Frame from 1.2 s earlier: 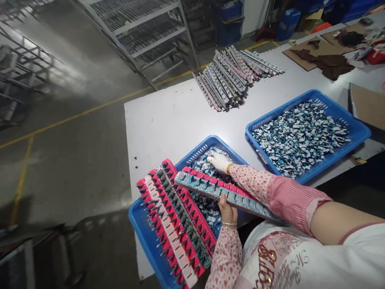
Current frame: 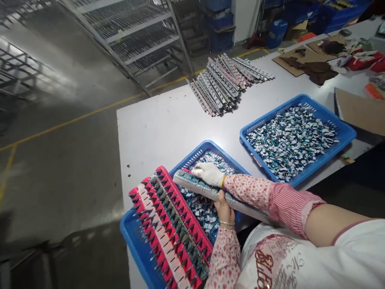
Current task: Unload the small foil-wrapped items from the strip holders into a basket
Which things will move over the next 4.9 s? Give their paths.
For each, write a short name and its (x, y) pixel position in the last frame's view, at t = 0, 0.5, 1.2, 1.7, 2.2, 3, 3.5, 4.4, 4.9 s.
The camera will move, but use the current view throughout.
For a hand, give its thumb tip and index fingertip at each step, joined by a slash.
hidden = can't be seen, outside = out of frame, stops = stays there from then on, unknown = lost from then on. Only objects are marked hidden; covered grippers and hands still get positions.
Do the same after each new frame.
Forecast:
grey and pink strip holder pair: (223, 197) (223, 197) (211, 181) (282, 141) (288, 144) stops
grey-green and pink strip holder pair: (182, 221) (182, 221) (182, 221) (182, 221) (182, 221) (197, 210) (200, 203) (185, 213) (174, 213)
left hand: (221, 190)/(219, 186) (218, 190)/(217, 189) (211, 179)/(214, 173) (224, 185)/(222, 182) (176, 247)/(173, 243) (173, 236)/(170, 230) (182, 199)/(190, 189) (190, 212)/(186, 205) (179, 211)/(179, 203)
right hand: (190, 174)/(195, 177) (198, 184)/(203, 184) (247, 208)/(232, 181) (287, 159)/(290, 142) (204, 201)/(205, 207) (207, 200)/(201, 218) (217, 188)/(214, 200) (193, 209)/(197, 202) (205, 173)/(210, 169)

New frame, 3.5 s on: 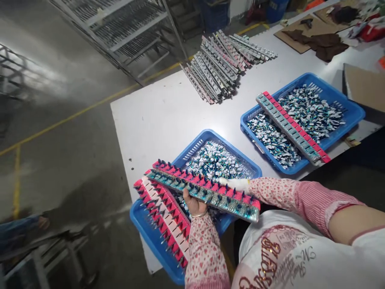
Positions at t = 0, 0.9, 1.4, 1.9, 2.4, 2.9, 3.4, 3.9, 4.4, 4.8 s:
grey-green and pink strip holder pair: (203, 190) (189, 200) (177, 200) (167, 200) (162, 203) (160, 208) (159, 209) (170, 205) (179, 201) (188, 197)
left hand: (185, 187)/(193, 178) (194, 199)/(190, 193) (183, 198)/(183, 192) (173, 198)/(175, 190) (163, 202)/(166, 193) (167, 200)/(169, 195) (164, 204)/(168, 198) (175, 200)/(176, 195) (182, 198)/(184, 193) (180, 200)/(188, 191)
right hand: (220, 175)/(216, 187) (196, 197)/(200, 190) (206, 162)/(211, 158) (207, 157)/(210, 160) (213, 187)/(217, 182) (207, 175)/(210, 170) (210, 165)/(211, 170) (195, 190)/(201, 186) (198, 164)/(205, 166) (181, 197)/(187, 193)

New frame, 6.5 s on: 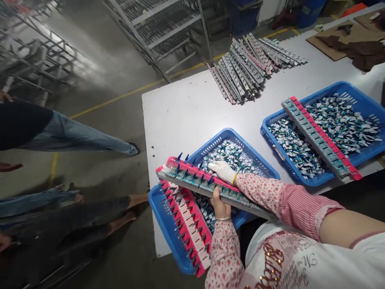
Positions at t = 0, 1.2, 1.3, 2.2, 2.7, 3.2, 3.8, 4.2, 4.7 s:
grey-green and pink strip holder pair: (217, 188) (222, 197) (221, 195) (204, 233) (210, 236) (211, 236) (211, 236) (209, 239) (220, 225)
left hand: (217, 187)/(214, 182) (229, 190)/(226, 186) (228, 190)/(226, 186) (227, 194)/(224, 189) (230, 192)/(223, 188) (223, 190)/(219, 187) stops
right hand: (210, 165)/(211, 174) (196, 156)/(198, 162) (201, 154)/(202, 158) (191, 176)/(194, 177) (190, 175)/(198, 175) (203, 173)/(206, 177) (199, 179)/(207, 179) (208, 178)/(211, 180) (207, 160)/(209, 159)

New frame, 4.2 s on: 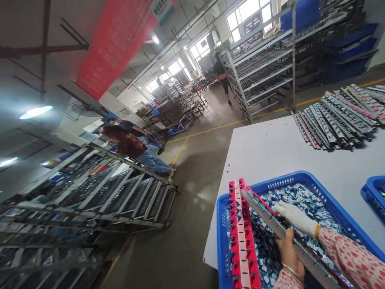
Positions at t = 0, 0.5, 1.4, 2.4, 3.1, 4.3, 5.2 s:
grey-green and pink strip holder pair: (289, 236) (303, 230) (327, 205) (327, 230) stops
pale pink and bright pink strip holder pair: (245, 238) (245, 238) (245, 238) (264, 233) (256, 236) (238, 230) (229, 223)
left hand: (289, 228)/(283, 221) (291, 226)/(286, 222) (270, 221)/(267, 215) (240, 269)/(229, 259) (241, 219)/(246, 214) (221, 214)/(225, 211) (210, 208)/(217, 206)
right hand: (275, 206)/(277, 211) (279, 188)/(280, 189) (337, 243)/(353, 219) (271, 231)/(260, 246) (269, 221)/(266, 229) (263, 207)/(262, 210) (268, 209)/(265, 214)

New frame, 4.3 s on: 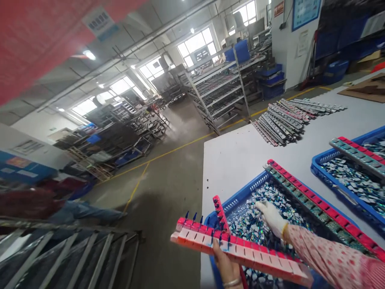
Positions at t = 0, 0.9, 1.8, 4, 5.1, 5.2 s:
pale pink and bright pink strip holder pair: (238, 250) (226, 246) (226, 240) hidden (258, 239) (257, 241)
left hand: (215, 239)/(218, 233) (201, 237)/(208, 231) (200, 241)/(206, 231) unknown

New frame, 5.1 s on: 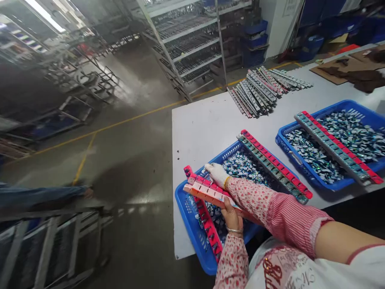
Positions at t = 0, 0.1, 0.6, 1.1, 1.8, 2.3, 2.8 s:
pale pink and bright pink strip holder pair: (226, 201) (224, 202) (220, 206) (235, 172) (257, 179) stops
single bright pink strip holder: (206, 221) (206, 221) (206, 221) (206, 221) (193, 208) (186, 219) (172, 218)
left hand: (225, 196)/(226, 192) (223, 197)/(224, 194) (209, 201)/(212, 195) (186, 191)/(186, 188) (192, 200)/(202, 202) (182, 215)/(196, 214) (174, 215)/(184, 211)
right hand: (207, 164)/(205, 170) (203, 168)/(203, 172) (217, 170)/(218, 168) (253, 205)/(255, 181) (218, 215)/(218, 205) (211, 190)/(210, 199) (198, 226)/(203, 221)

